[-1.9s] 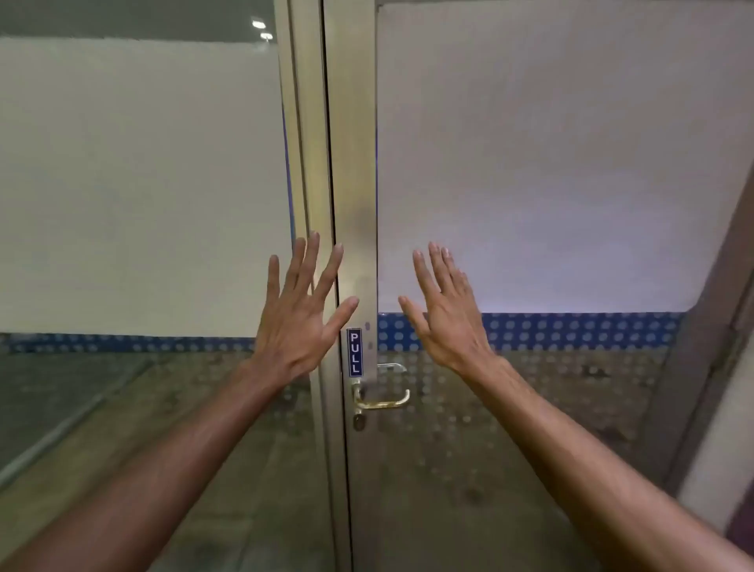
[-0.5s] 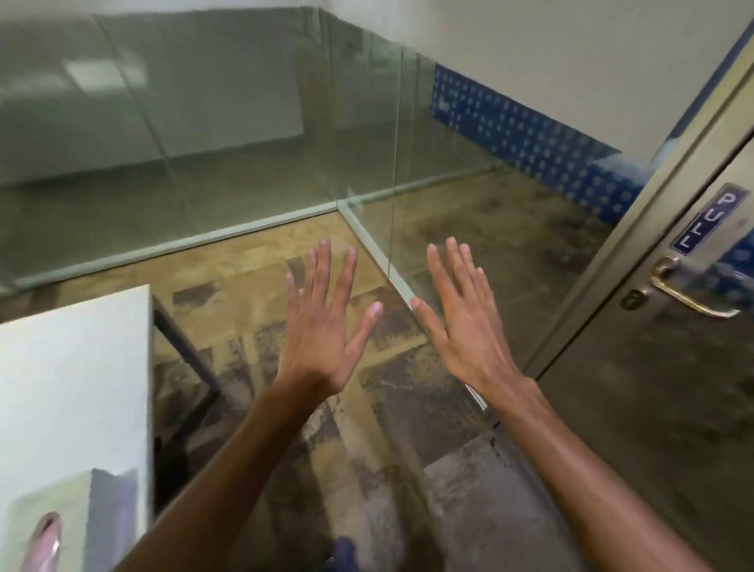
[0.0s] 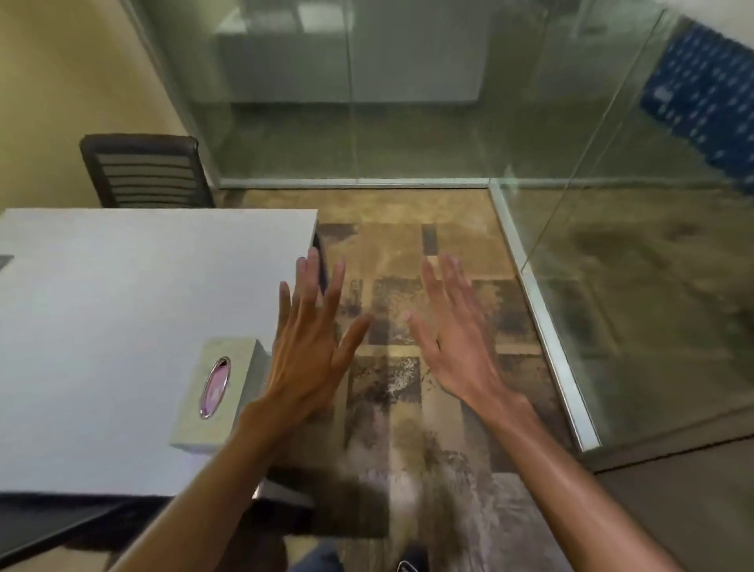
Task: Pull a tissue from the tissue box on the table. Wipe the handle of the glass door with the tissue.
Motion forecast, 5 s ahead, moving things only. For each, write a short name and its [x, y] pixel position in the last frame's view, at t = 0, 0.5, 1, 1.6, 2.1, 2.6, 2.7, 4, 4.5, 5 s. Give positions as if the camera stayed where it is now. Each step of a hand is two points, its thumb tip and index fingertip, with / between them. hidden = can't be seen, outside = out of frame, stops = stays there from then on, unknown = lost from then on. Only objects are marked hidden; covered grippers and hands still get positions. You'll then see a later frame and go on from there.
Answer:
white paper tissue: hidden hidden hidden hidden hidden hidden hidden [180, 365] [342, 424] [578, 537]
left hand: [367, 316]/[338, 257] [191, 357]/[165, 297] [183, 417]/[176, 354] [212, 417]/[199, 367] [202, 413]/[199, 369] [206, 415]/[197, 368] [207, 415]/[197, 369] [202, 411]/[194, 351] [283, 432]/[277, 331] [531, 524]/[527, 378]
right hand: [410, 307]/[432, 256] [231, 333]/[246, 286] [204, 385]/[214, 367] [207, 396]/[213, 377] [210, 398]/[215, 384] [206, 389]/[208, 384] [205, 394]/[207, 378] [206, 349]/[203, 343] [365, 384]/[369, 388] [597, 527]/[630, 504]

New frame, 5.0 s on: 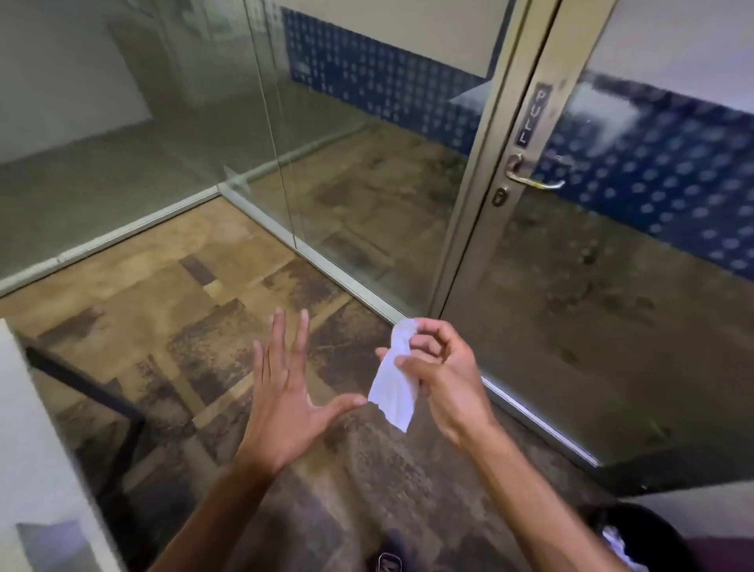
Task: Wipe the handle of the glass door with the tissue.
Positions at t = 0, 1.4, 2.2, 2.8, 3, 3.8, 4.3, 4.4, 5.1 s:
white paper tissue: [396, 380] [556, 149] [559, 67] [544, 111] [549, 97] [549, 114] [547, 118] [545, 115] [562, 71]
left hand: [366, 399]/[301, 308] [515, 123]/[517, 79] [533, 101]/[529, 61] [533, 104]/[533, 55] [533, 103]/[532, 53] [534, 101]/[533, 52] [533, 99]/[533, 53] [533, 99]/[534, 53] [532, 93]/[529, 48]
right hand: [400, 363]/[405, 334] [557, 151]/[570, 139] [554, 100]/[566, 80] [526, 144]/[547, 115] [530, 133]/[552, 100] [521, 144]/[546, 117] [515, 146]/[542, 124] [517, 144]/[543, 120] [533, 109]/[562, 80]

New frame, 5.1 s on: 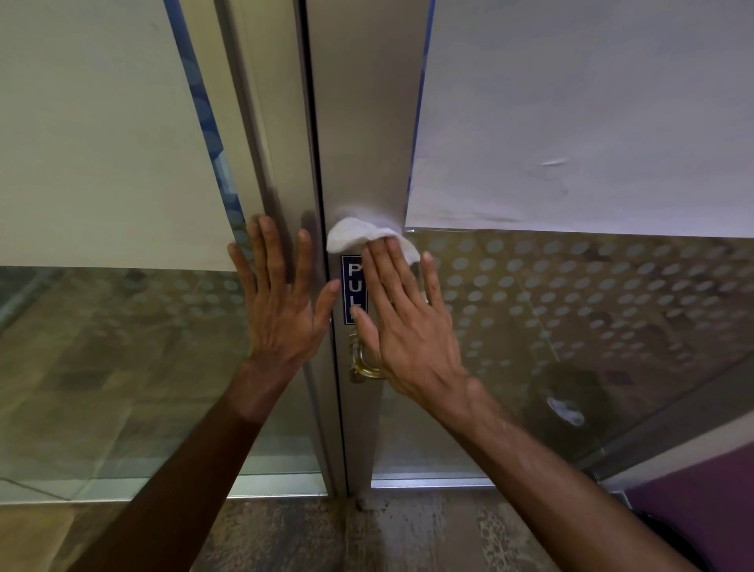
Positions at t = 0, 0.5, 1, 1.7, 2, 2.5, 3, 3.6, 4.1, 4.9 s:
white paper tissue: [368, 235] [373, 256] [376, 274] [369, 245] [374, 290] [356, 292] [396, 348] [356, 361] [362, 350] [430, 352]
left hand: [339, 277]/[300, 230] [339, 283]/[304, 234] [340, 284]/[303, 235] [338, 283]/[303, 232] [337, 280]/[303, 229] [339, 278]/[305, 229] [333, 303]/[304, 258] [334, 309]/[307, 265] stops
right hand: [358, 304]/[375, 248] [364, 322]/[379, 268] [377, 335]/[379, 281] [371, 313]/[374, 254] [400, 347]/[376, 297] [381, 302]/[374, 294] [407, 359]/[403, 347] [368, 377]/[366, 371] [373, 364]/[365, 353] [447, 365]/[437, 356]

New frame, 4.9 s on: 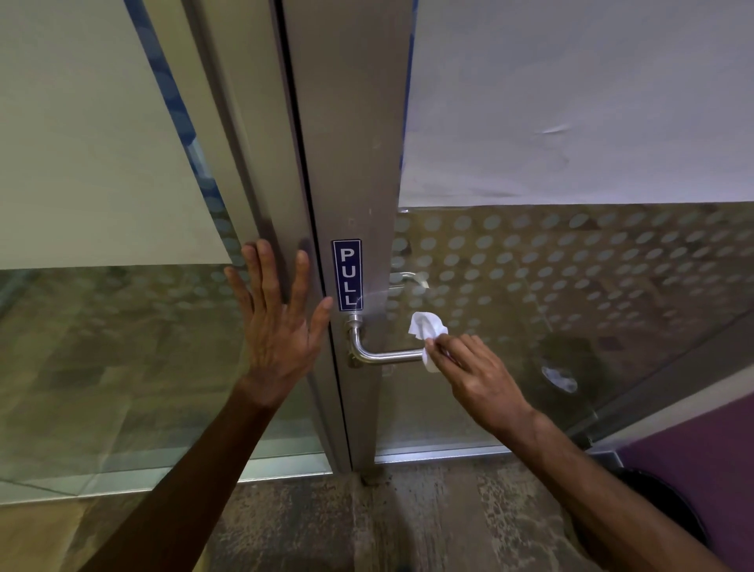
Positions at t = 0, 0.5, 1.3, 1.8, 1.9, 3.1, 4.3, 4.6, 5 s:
white paper tissue: [429, 334] [424, 333] [370, 342] [428, 329] [433, 335] [362, 382] [384, 308] [370, 280] [365, 290]
left hand: [329, 294]/[297, 252] [330, 294]/[298, 251] [329, 294]/[298, 249] [329, 291]/[298, 249] [328, 292]/[297, 248] [328, 293]/[294, 249] [322, 294]/[284, 248] [324, 295]/[288, 248] [320, 297]/[282, 251]
right hand: [447, 347]/[436, 337] [440, 354]/[428, 340] [382, 363]/[373, 351] [449, 346]/[439, 337] [446, 353]/[440, 332] [356, 388]/[355, 378] [395, 316]/[385, 301] [390, 287]/[381, 277] [377, 304]/[373, 292]

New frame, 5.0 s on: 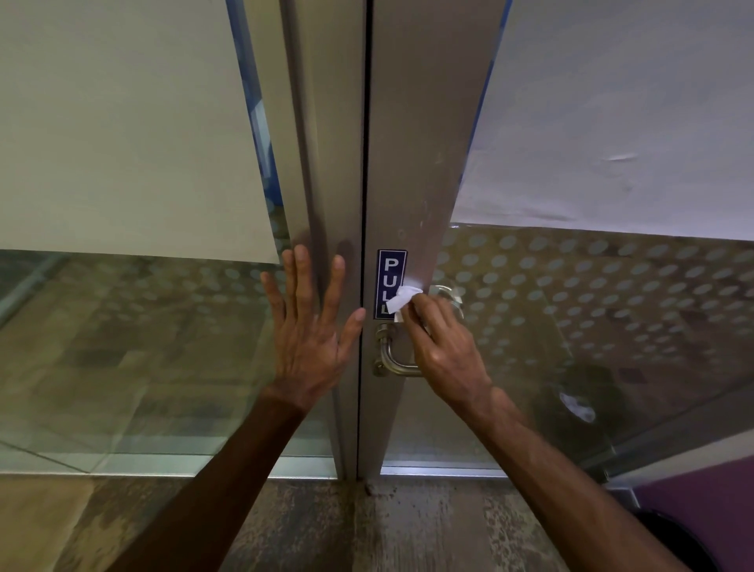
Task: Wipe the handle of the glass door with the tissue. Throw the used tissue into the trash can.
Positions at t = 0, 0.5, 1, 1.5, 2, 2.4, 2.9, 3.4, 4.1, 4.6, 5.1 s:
white paper tissue: [403, 301] [404, 289] [402, 303] [400, 305] [400, 323] [416, 248] [398, 313] [462, 337] [580, 482] outside outside
left hand: [360, 304]/[331, 257] [362, 301]/[335, 254] [366, 299]/[337, 252] [368, 300]/[340, 253] [369, 296]/[339, 250] [372, 294]/[344, 248] [372, 298]/[346, 250] [433, 362]/[400, 295] [573, 488]/[553, 485] outside outside
right hand: [413, 316]/[411, 303] [414, 304]/[413, 296] [418, 323]/[412, 311] [414, 325]/[410, 313] [417, 353]/[412, 333] [425, 263]/[422, 262] [414, 325]/[411, 322] [470, 352]/[469, 342] [608, 496]/[622, 468] outside outside

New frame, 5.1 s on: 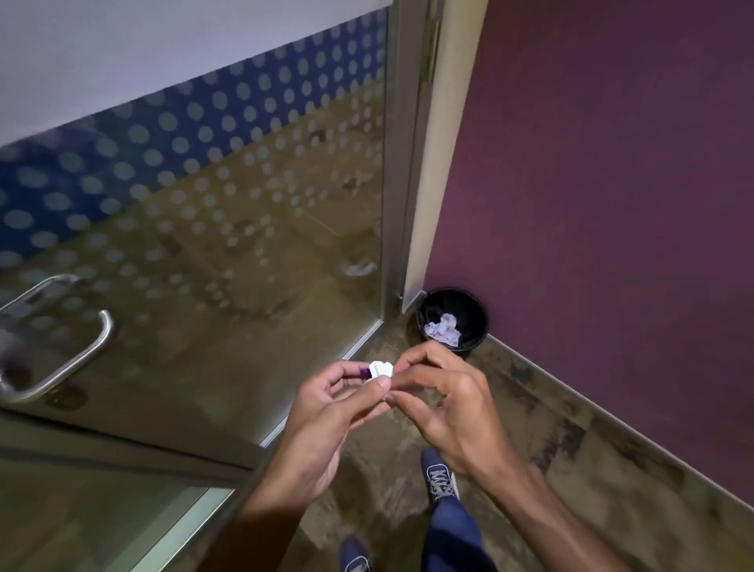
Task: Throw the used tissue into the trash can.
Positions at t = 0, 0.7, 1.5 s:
white paper tissue: [379, 373] [497, 286] [465, 302]
left hand: [384, 385]/[378, 371] [481, 281]/[487, 283] [454, 297]/[440, 282]
right hand: [390, 392]/[388, 385] [500, 287]/[495, 282] [473, 306]/[470, 302]

